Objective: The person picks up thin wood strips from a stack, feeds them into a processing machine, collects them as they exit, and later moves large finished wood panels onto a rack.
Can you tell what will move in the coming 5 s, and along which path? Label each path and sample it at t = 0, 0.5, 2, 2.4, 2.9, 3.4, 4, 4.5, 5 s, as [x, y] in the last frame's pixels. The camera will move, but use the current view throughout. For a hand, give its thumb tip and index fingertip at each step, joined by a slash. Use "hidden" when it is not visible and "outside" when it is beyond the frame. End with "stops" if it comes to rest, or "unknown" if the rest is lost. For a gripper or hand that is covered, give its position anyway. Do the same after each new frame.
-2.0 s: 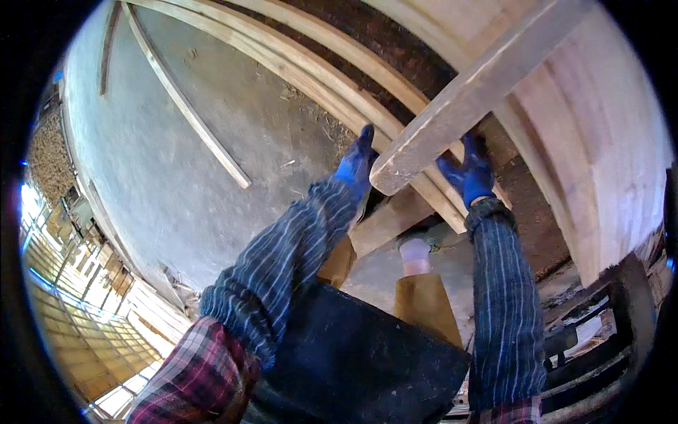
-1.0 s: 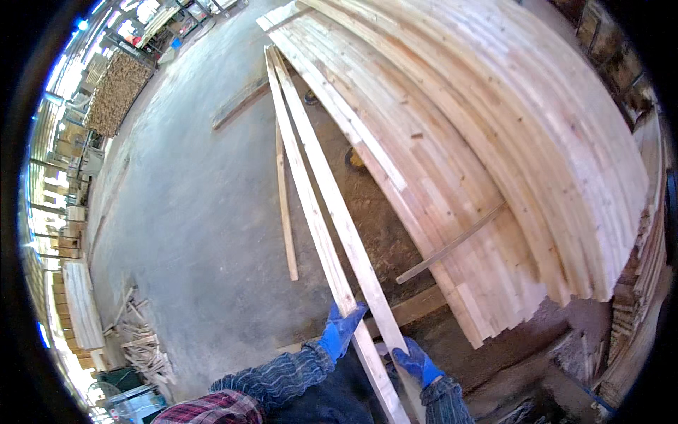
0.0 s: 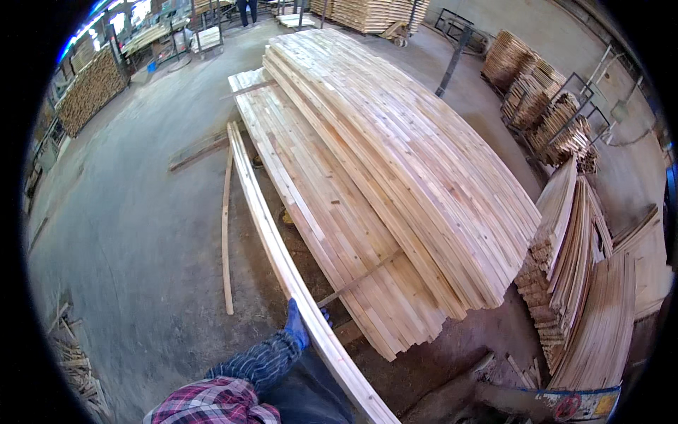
bundle of thin wood strips: [278, 254] [293, 231] [322, 184] [343, 167] [338, 173] [340, 163] [338, 180] [355, 226] [393, 314]
left hand: [288, 299]/[316, 304] [295, 266]/[324, 271] [328, 216]/[352, 231] [341, 198]/[355, 217] [338, 197]/[356, 213] [335, 186]/[360, 202] [393, 255]/[401, 258] [357, 240]/[366, 205] [318, 247]/[346, 240]
right hand: outside/[429, 422] [406, 421]/[423, 395] [425, 241]/[426, 225] [411, 259]/[414, 235] [404, 280]/[404, 249] [412, 250]/[410, 230] [354, 214]/[365, 200] [436, 329]/[442, 295] [421, 401]/[432, 371]

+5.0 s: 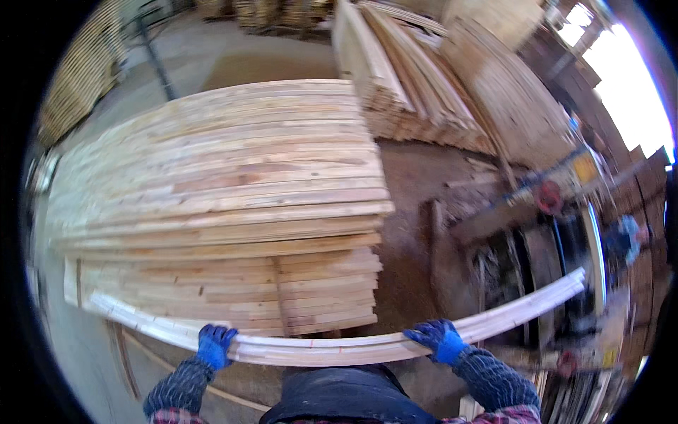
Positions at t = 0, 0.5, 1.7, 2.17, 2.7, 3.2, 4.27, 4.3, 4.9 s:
bundle of thin wood strips: [323, 351] [420, 338] [406, 339] [383, 341] [422, 333] [444, 295] hidden hidden hidden
bundle of thin wood strips: hidden hidden hidden hidden hidden [247, 262] [234, 304] [229, 306] [207, 313]
left hand: [234, 358]/[236, 334] [303, 363]/[315, 325] [387, 357]/[382, 318] [272, 365]/[269, 328] [344, 342]/[335, 309] [251, 269]/[260, 266] [238, 299]/[254, 297] [238, 301]/[253, 300] [279, 328]/[271, 303]
right hand: [427, 352]/[405, 333] [490, 318]/[490, 298] [446, 340]/[430, 322] [477, 320]/[468, 296] [410, 296]/[405, 278] [368, 295]/[359, 276] [316, 312]/[319, 297] [315, 312]/[320, 300] [332, 340]/[318, 320]

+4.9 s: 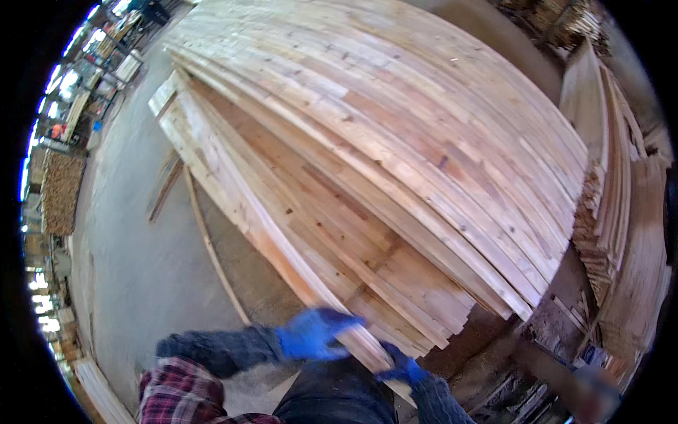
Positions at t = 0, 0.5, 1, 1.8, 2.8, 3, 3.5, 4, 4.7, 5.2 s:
bundle of thin wood strips: [281, 254] [364, 363] outside [450, 414] outside outside outside outside hidden hidden
bundle of thin wood strips: hidden hidden hidden hidden hidden hidden [381, 220] [393, 209] [270, 244] [264, 257]
left hand: [350, 351]/[366, 322] [277, 299]/[299, 281] [383, 404]/[426, 394] [343, 379]/[375, 355] [349, 416]/[389, 403] outside [399, 357]/[410, 334] [370, 188]/[365, 192] [378, 360]/[387, 351] [321, 327]/[349, 300]
right hand: [374, 377]/[379, 343] [413, 423]/[430, 398] outside outside outside/[486, 414] [473, 395]/[488, 380] [489, 307]/[488, 304] [504, 309]/[505, 306] [335, 311]/[340, 279] [392, 405]/[402, 370]

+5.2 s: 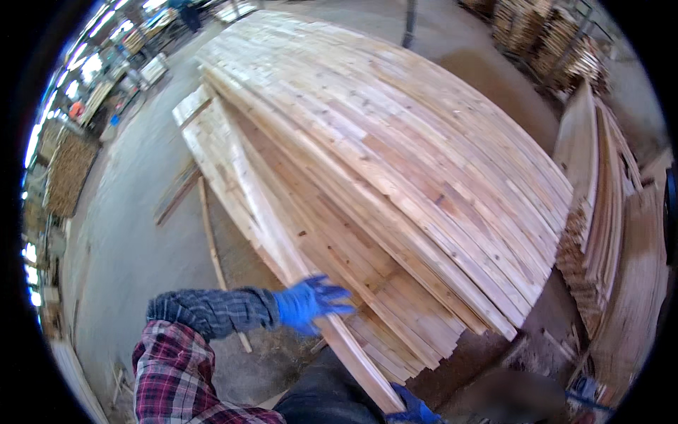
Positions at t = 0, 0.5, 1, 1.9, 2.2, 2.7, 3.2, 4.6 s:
bundle of thin wood strips: [291, 260] [384, 403] outside outside outside outside outside outside
left hand: [326, 331]/[354, 308] [292, 322]/[317, 306] [375, 421]/[417, 403] [349, 395]/[383, 377] outside [307, 382]/[339, 360] [370, 423]/[402, 410] [344, 292]/[343, 292]
right hand: [384, 413]/[395, 382] outside/[420, 423] outside outside outside outside outside/[402, 421] outside

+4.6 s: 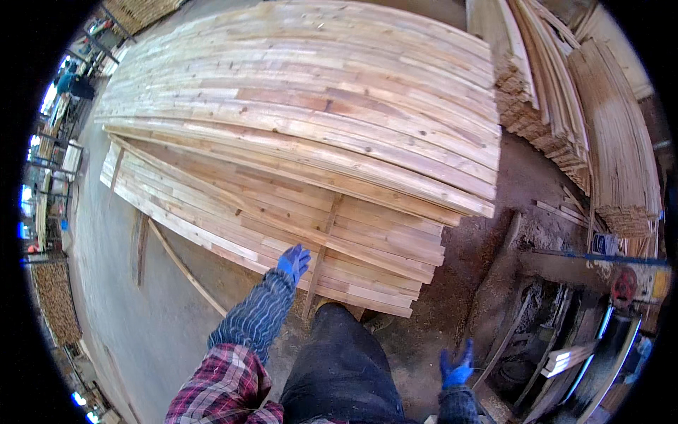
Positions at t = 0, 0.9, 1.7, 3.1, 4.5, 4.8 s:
bundle of thin wood strips: hidden [285, 206] [245, 234] [453, 377] [389, 358] [407, 344]
left hand: [298, 243]/[302, 244] [324, 219]/[320, 213] [302, 257]/[314, 258] [366, 369]/[395, 341] [334, 360]/[357, 327] [310, 332]/[323, 296]
right hand: [469, 349]/[472, 342] [368, 250]/[381, 216] [326, 263]/[327, 254] [494, 385]/[517, 368] [469, 383]/[481, 361] [494, 370]/[508, 349]

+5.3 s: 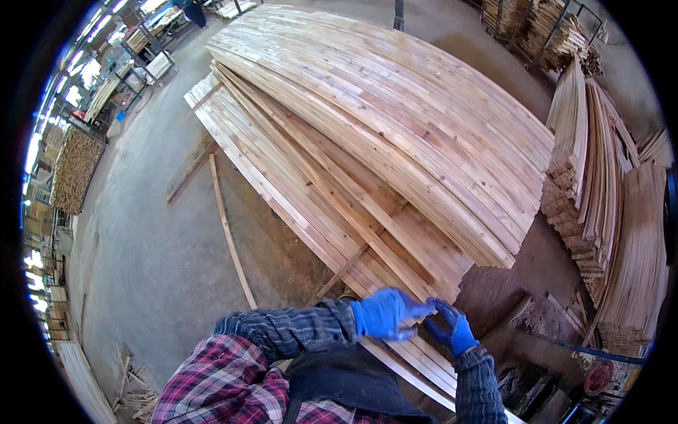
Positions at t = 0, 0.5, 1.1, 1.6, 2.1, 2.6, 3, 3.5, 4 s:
bundle of thin wood strips: [334, 191] [334, 191] [326, 200] [328, 200] [338, 199] [346, 196] [337, 194] [319, 192] [375, 271]
left hand: [410, 332]/[431, 304] [341, 235]/[341, 236] [340, 227]/[334, 227] [332, 234]/[329, 238] [352, 222]/[340, 226] [360, 209]/[337, 215] [358, 208]/[340, 213] [300, 206]/[299, 176] [298, 207]/[316, 196]
right hand: [427, 322]/[431, 302] [398, 260]/[405, 246] [380, 266]/[393, 255] [396, 261]/[413, 245] [401, 257]/[413, 238] [409, 248]/[410, 243] [366, 245]/[376, 217] [398, 306]/[407, 278] [460, 408]/[475, 389]

